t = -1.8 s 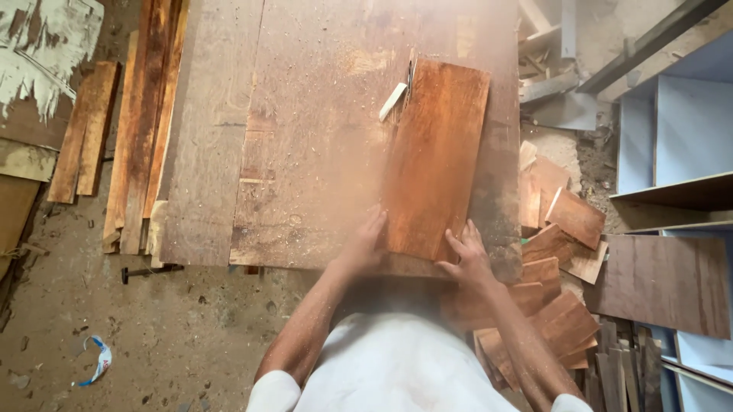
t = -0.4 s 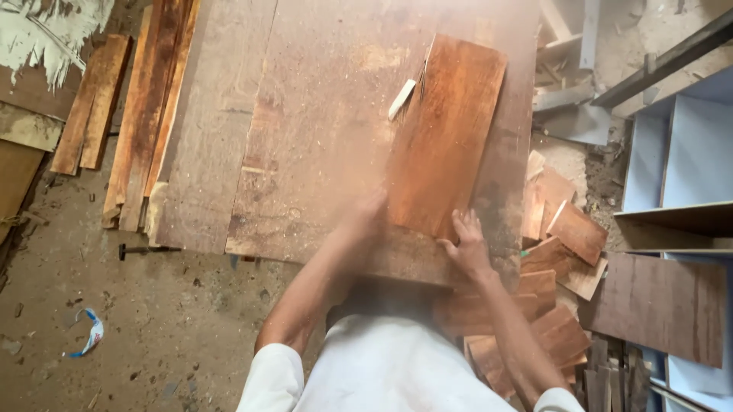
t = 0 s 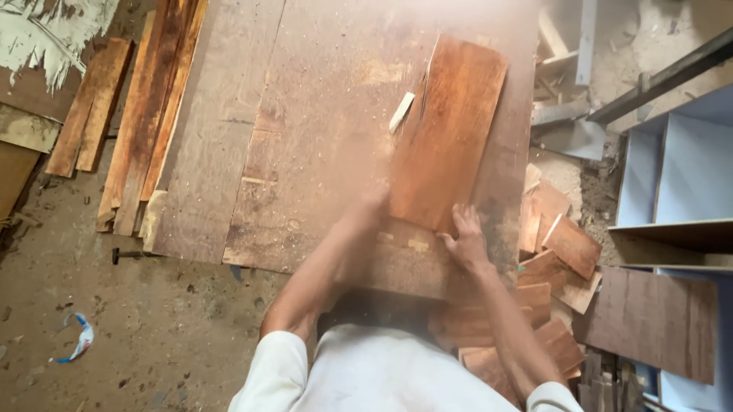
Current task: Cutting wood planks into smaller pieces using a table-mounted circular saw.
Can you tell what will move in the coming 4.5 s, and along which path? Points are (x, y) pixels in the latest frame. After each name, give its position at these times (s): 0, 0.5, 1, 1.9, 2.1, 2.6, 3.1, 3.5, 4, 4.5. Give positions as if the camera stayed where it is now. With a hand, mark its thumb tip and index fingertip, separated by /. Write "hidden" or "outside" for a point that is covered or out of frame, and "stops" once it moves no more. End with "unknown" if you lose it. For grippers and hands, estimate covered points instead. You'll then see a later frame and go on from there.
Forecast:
reddish-brown wooden plank: (448, 132) (452, 129) (444, 156) (447, 141) (447, 134) (445, 123) (446, 137) (437, 130) (446, 127) (461, 116)
small pale wood strip: (401, 112) (401, 112) (401, 112) (401, 112) (401, 112) (401, 112) (401, 112) (401, 112) (401, 112) (391, 132)
left hand: (384, 196)/(391, 191) (388, 197)/(398, 183) (384, 238)/(387, 228) (383, 219)/(389, 206) (386, 206)/(388, 199) (388, 201)/(392, 192) (386, 214)/(388, 206) (383, 204)/(385, 198) (385, 194)/(388, 185) (395, 191)/(391, 179)
right hand: (439, 236)/(456, 205) (438, 226)/(460, 198) (439, 259)/(459, 229) (437, 247)/(456, 216) (440, 232)/(458, 203) (439, 223)/(457, 193) (438, 238)/(457, 209) (435, 227)/(453, 198) (437, 224)/(455, 195) (448, 214)/(462, 187)

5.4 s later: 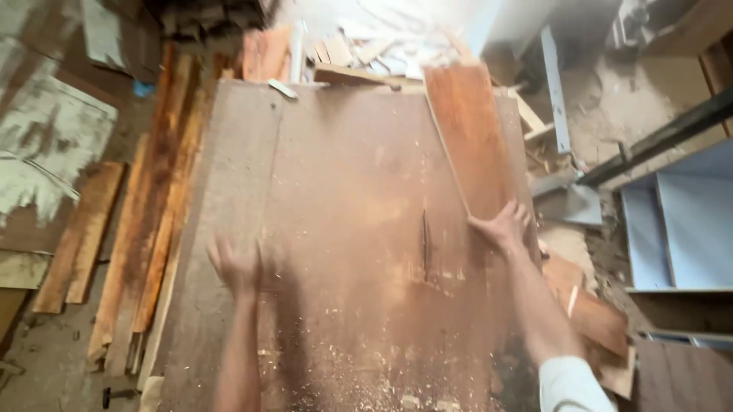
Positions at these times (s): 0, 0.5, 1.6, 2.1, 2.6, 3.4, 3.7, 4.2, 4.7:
reddish-brown wooden plank: (470, 143) (526, 295) outside outside outside hidden hidden hidden hidden
reddish-brown wooden plank: (572, 354) (572, 354) (572, 354) (572, 354) outside outside outside outside (529, 383)
left hand: (250, 242)/(221, 229) (279, 357)/(280, 341) outside outside outside outside outside outside outside
right hand: (468, 225)/(514, 204) (529, 407)/(585, 390) outside outside outside outside outside outside outside

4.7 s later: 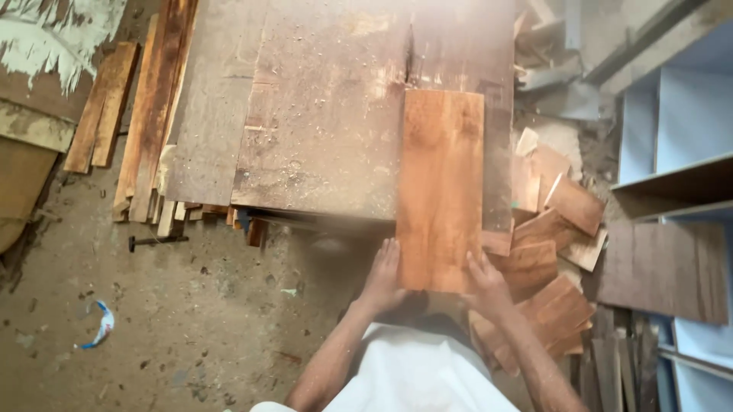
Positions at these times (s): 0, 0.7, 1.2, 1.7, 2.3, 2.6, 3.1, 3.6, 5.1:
reddish-brown wooden plank: (441, 191) (442, 176) (442, 172) (447, 168) (431, 229) (437, 243) (430, 239) (436, 224) (431, 164)
left hand: (409, 286)/(396, 239) (408, 272)/(395, 226) (405, 263)/(396, 217) (410, 248)/(402, 205) (383, 199)/(380, 185) (410, 139)/(398, 141) (394, 131)/(371, 144) (310, 213)/(308, 216) (373, 232)/(376, 202)
right hand: (461, 296)/(470, 252) (457, 281)/(463, 241) (450, 271)/(461, 233) (450, 254)/(465, 217) (468, 273)/(459, 290) (476, 284)/(466, 302) (471, 283)/(465, 295) (464, 278)/(462, 297) (417, 262)/(432, 218)

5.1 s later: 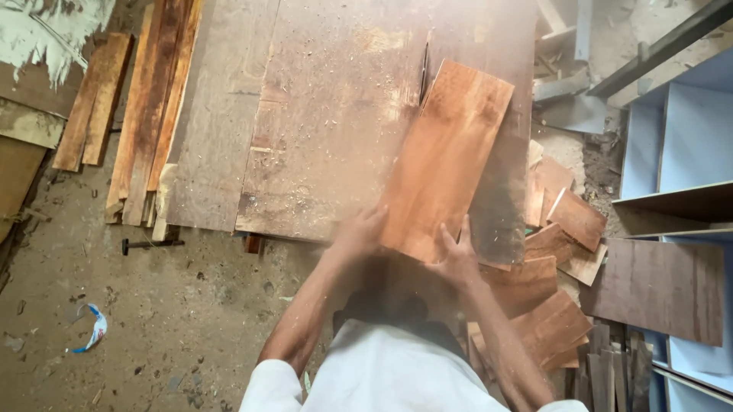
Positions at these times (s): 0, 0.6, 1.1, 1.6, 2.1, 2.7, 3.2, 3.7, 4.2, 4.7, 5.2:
reddish-brown wooden plank: (444, 162) (445, 164) (443, 233) (472, 191) (514, 131) (449, 181) (449, 179) (451, 142) (455, 132) (446, 125) (448, 114)
left hand: (381, 236)/(386, 205) (389, 239)/(392, 213) (391, 343)/(389, 290) (382, 319)/(367, 278) (332, 315)/(311, 285) (409, 287)/(409, 230) (398, 271)/(397, 230) (393, 232)/(392, 190) (387, 222)/(393, 186) (387, 205)/(393, 174) (385, 187)/(392, 178)
right hand: (425, 267)/(443, 223) (422, 251)/(449, 216) (457, 300)/(455, 306) (510, 240)/(518, 242) (546, 170)/(547, 180) (457, 250)/(480, 250) (445, 288)/(466, 253) (448, 252)/(464, 217) (451, 244)/(461, 210) (444, 222)/(456, 191) (444, 210)/(457, 179)

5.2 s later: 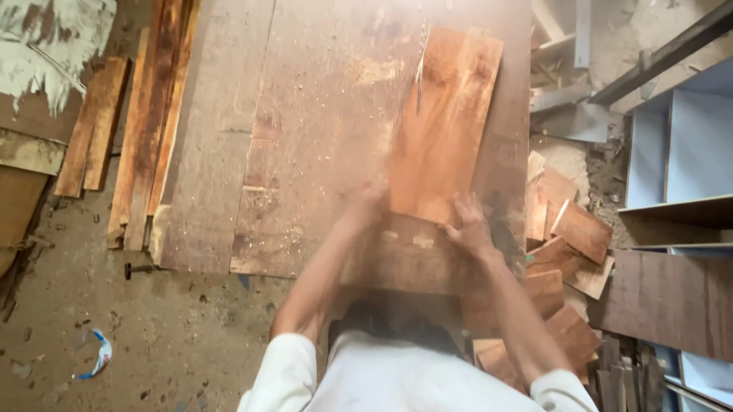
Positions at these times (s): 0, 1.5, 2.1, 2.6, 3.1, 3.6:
reddish-brown wooden plank: (444, 126) (447, 98) (453, 89) (479, 62) (495, 304) outside
thin wedge-shaped wood offcut: (405, 132) (408, 118) (386, 88) hidden hidden hidden
left hand: (379, 203)/(386, 195) (392, 176)/(394, 168) (359, 132)/(347, 110) (258, 171)/(231, 156) (356, 286)/(357, 263) (491, 371)/(505, 355)
right hand: (442, 227)/(455, 194) (449, 200)/(464, 168) (457, 190)/(465, 157) (470, 150)/(527, 133) (502, 366)/(515, 375) outside

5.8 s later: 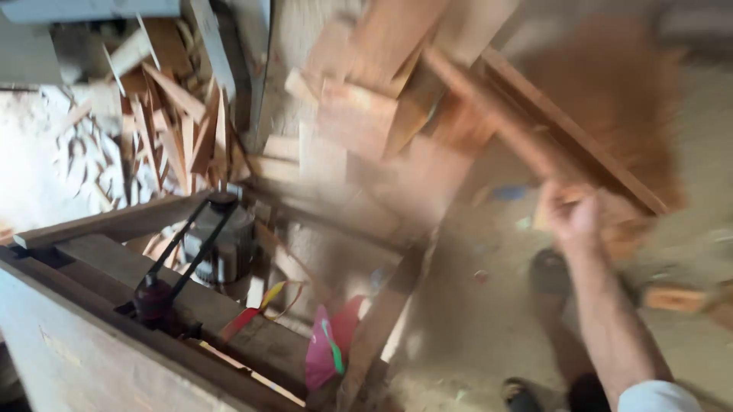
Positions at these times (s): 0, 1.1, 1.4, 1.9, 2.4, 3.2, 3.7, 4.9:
reddish-brown wooden plank: (521, 137) outside outside (128, 408) (111, 401) (111, 380) (120, 340) (260, 378)
left hand: (338, 411)/(331, 409) outside outside outside outside outside outside outside
right hand: (573, 185)/(575, 190) outside outside (257, 405)/(279, 369) outside (282, 396)/(210, 382) (246, 388)/(188, 355) (364, 365)/(392, 347)

